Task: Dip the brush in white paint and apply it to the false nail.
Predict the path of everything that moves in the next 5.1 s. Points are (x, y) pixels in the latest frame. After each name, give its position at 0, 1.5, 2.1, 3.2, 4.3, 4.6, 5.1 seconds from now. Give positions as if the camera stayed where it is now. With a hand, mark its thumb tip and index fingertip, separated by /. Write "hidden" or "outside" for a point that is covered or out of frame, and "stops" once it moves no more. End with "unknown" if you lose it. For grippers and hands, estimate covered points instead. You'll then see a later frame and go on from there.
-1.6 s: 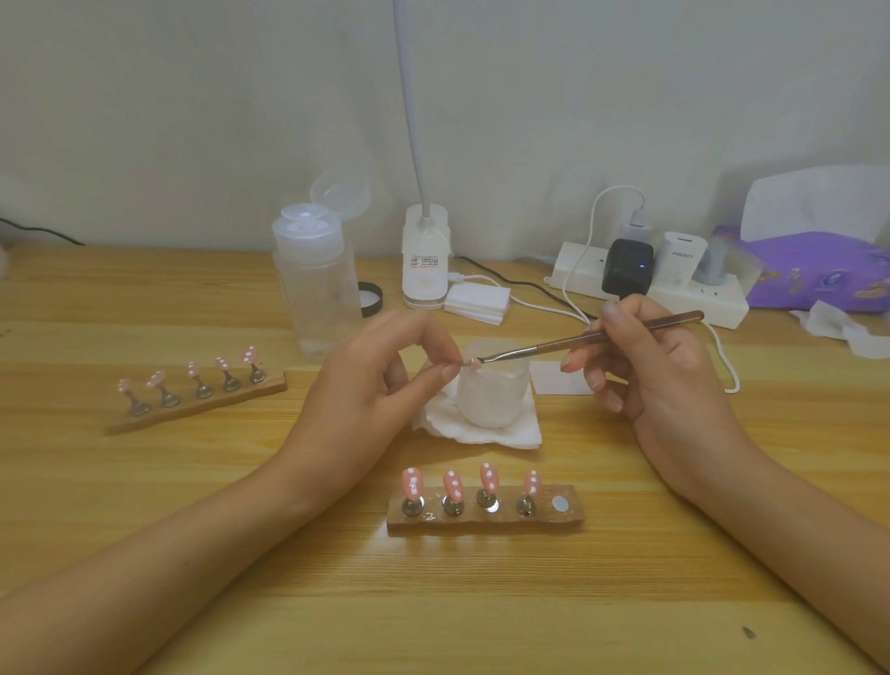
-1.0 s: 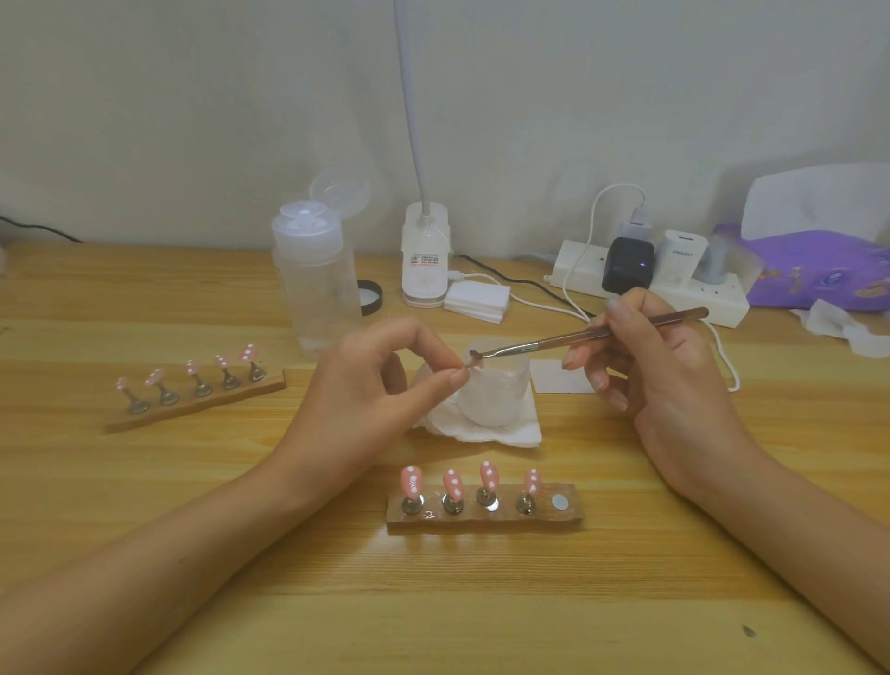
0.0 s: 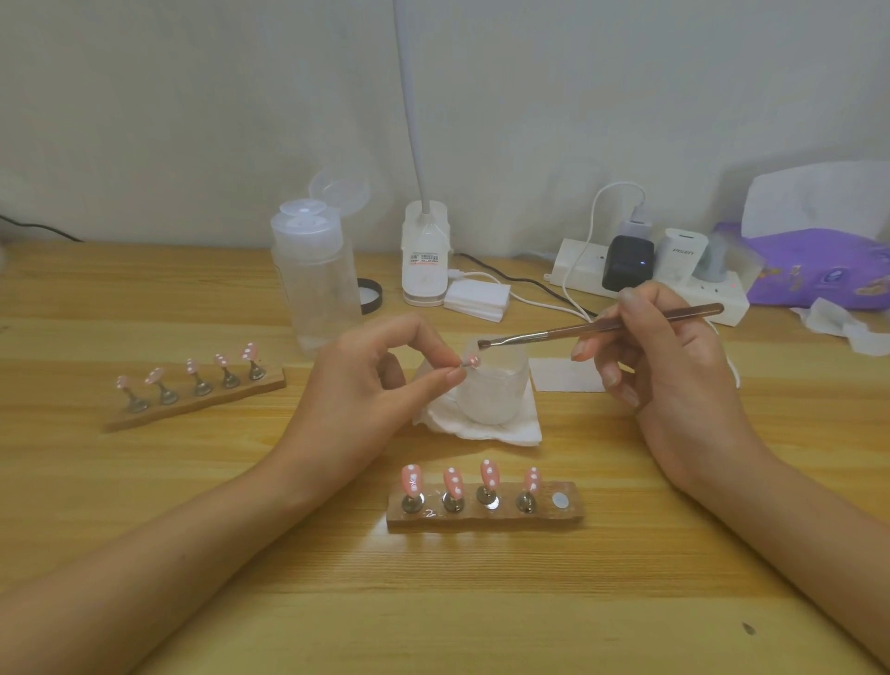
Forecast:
brown-handled nail brush: (601, 326) (584, 334) (587, 333) (652, 301) (591, 335) stops
right hand: (619, 284)/(612, 325) (607, 294)/(598, 329) (611, 291)/(604, 327) (655, 257)/(664, 296) (625, 295)/(607, 330) (611, 294)/(601, 331) (608, 296)/(606, 330)

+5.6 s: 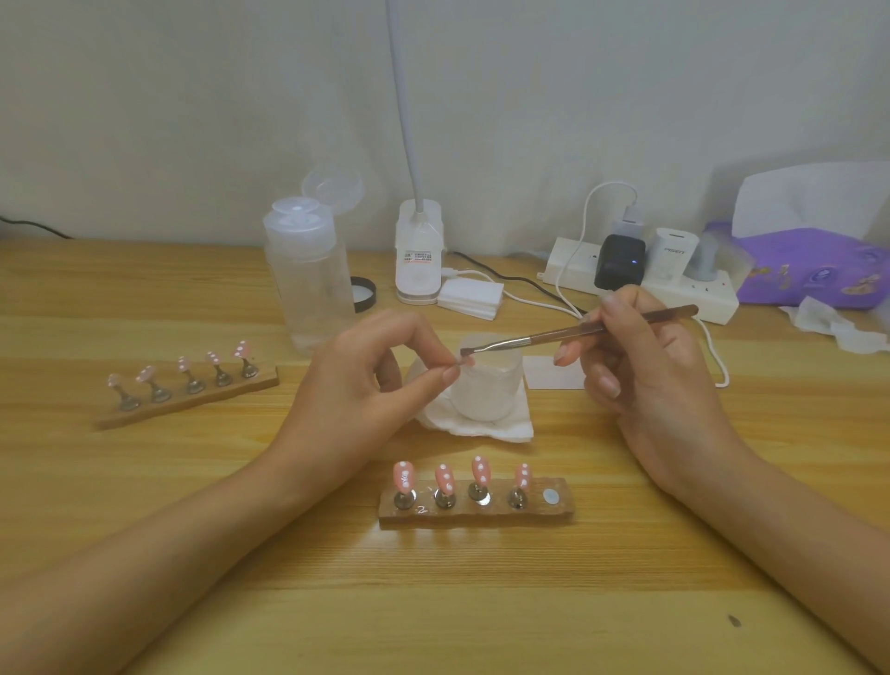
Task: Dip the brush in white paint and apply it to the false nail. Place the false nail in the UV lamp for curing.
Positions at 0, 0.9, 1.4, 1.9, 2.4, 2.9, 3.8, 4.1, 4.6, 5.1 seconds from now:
brown-handled nail brush: (580, 330) (589, 333) (591, 336) (662, 306) (659, 333) (643, 306) (597, 469) stops
pink dotted false nail on metal stand: (464, 360) (465, 359) (465, 361) (464, 361) (464, 361) (465, 361) (467, 352) (465, 342) (563, 445) (563, 479)
left hand: (461, 371)/(445, 376) (457, 371)/(444, 379) (459, 370)/(445, 377) (456, 373)/(441, 380) (457, 372)/(442, 379) (453, 372)/(441, 376) (458, 364)/(453, 352) (450, 361)/(430, 344) (405, 290)/(432, 336) (391, 290)/(422, 345)
right hand: (606, 291)/(597, 326) (600, 295)/(599, 330) (603, 296)/(602, 332) (665, 265)/(672, 303) (656, 315)/(657, 317) (629, 306)/(601, 304) (530, 375)/(510, 349) (448, 367)/(444, 352) (536, 462)/(567, 466) (530, 538)/(528, 480)

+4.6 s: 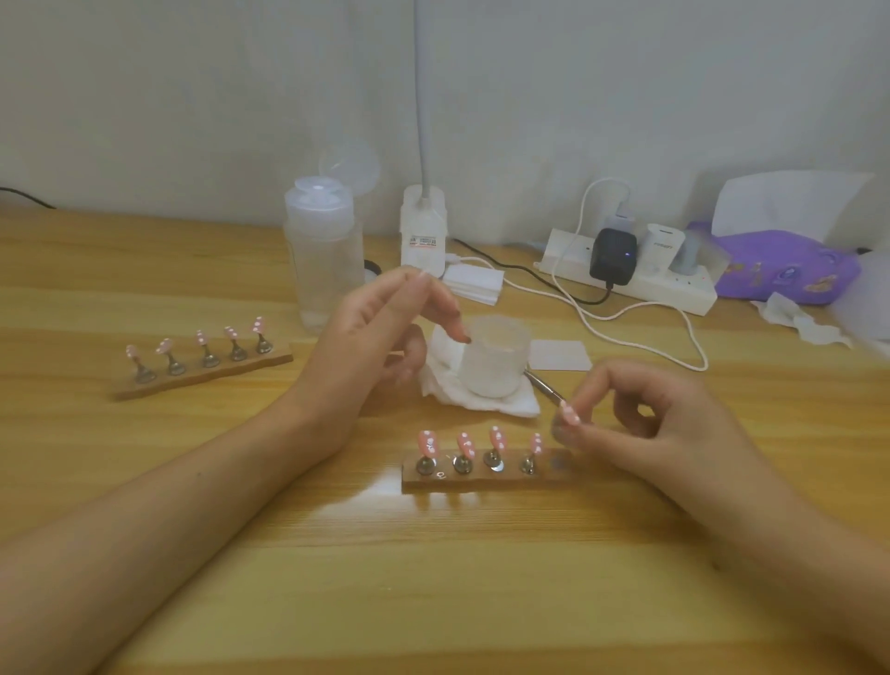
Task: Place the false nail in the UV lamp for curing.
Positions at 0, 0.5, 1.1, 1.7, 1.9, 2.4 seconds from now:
pink dotted false nail on metal stand: (566, 419) (564, 451) outside outside stops
wooden holder strip with pink nails: (491, 469) (493, 469) (870, 421) (885, 368) stops
left hand: (430, 270)/(454, 314) (417, 270)/(446, 322) (669, 428)/(606, 482) (824, 422)/(803, 414) stops
right hand: (547, 432)/(576, 434) (540, 500)/(539, 448) (889, 449)/outside outside outside outside

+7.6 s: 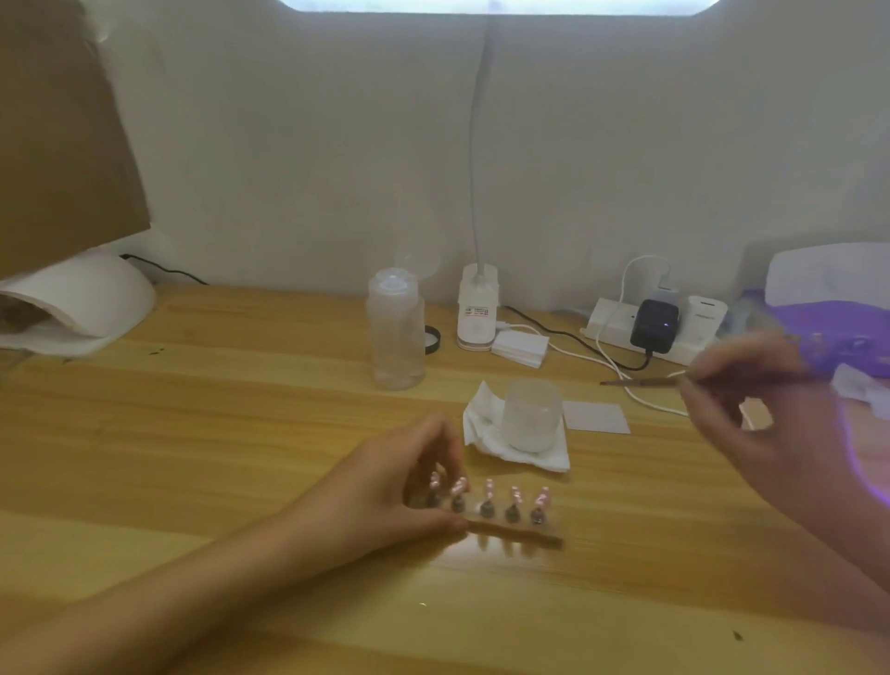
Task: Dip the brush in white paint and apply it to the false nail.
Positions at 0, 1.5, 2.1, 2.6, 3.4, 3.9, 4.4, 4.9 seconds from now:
brown-handled nail brush: (716, 381) (602, 370) (622, 372) (607, 371) (627, 370) (617, 375) (616, 378) (609, 379)
wooden holder strip with pink nails: (487, 520) (518, 513) stops
pink dotted false nail on metal stand: (434, 488) (482, 350) (496, 372) (501, 384) (507, 388) (513, 389) stops
left hand: (470, 523)/(466, 472) (484, 360)/(479, 343) (506, 384)/(501, 375) (502, 393)/(498, 386) (502, 398)/(494, 394) (505, 400)/(496, 402) stops
right hand: (671, 394)/(689, 379) (594, 358)/(595, 372) (635, 358)/(634, 370) (598, 358)/(605, 376) (637, 355)/(638, 369) (632, 357)/(632, 372) (627, 357)/(635, 378) (619, 357)/(630, 379)

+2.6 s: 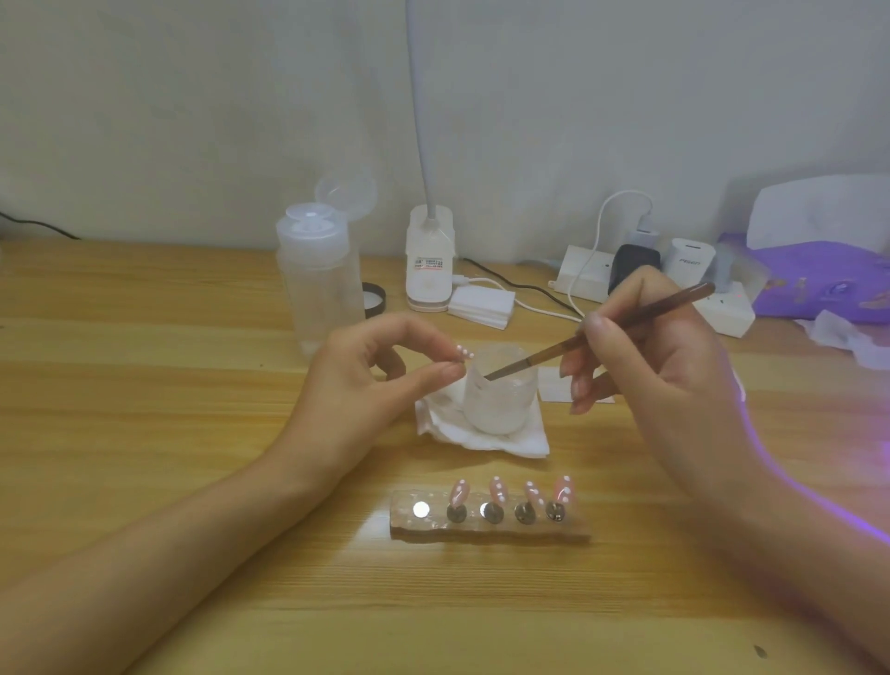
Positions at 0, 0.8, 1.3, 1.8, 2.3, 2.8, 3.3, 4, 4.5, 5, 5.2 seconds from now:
brown-handled nail brush: (599, 331) (617, 328) (606, 336) (604, 339) (596, 341) (604, 337) (601, 339) (611, 332) (607, 343) (612, 334) (606, 343)
pink dotted false nail on metal stand: (463, 355) (470, 358) (478, 360) (479, 365) (477, 367) (477, 372) (476, 366) stops
left hand: (464, 366)/(459, 357) (465, 371)/(454, 367) (468, 373)/(457, 377) (474, 375)/(456, 375) (468, 378)/(454, 378) (474, 380)/(453, 379) (474, 386)/(452, 381) (478, 380)/(452, 387) stops
right hand: (587, 315)/(597, 338) (628, 309)/(632, 327) (624, 312)/(623, 331) (616, 312)/(629, 338) (609, 313)/(623, 340) (623, 313)/(630, 338) (621, 311)/(625, 337) (628, 309)/(633, 336) (619, 319)/(630, 340) (628, 312)/(634, 336) (618, 321)/(625, 343)

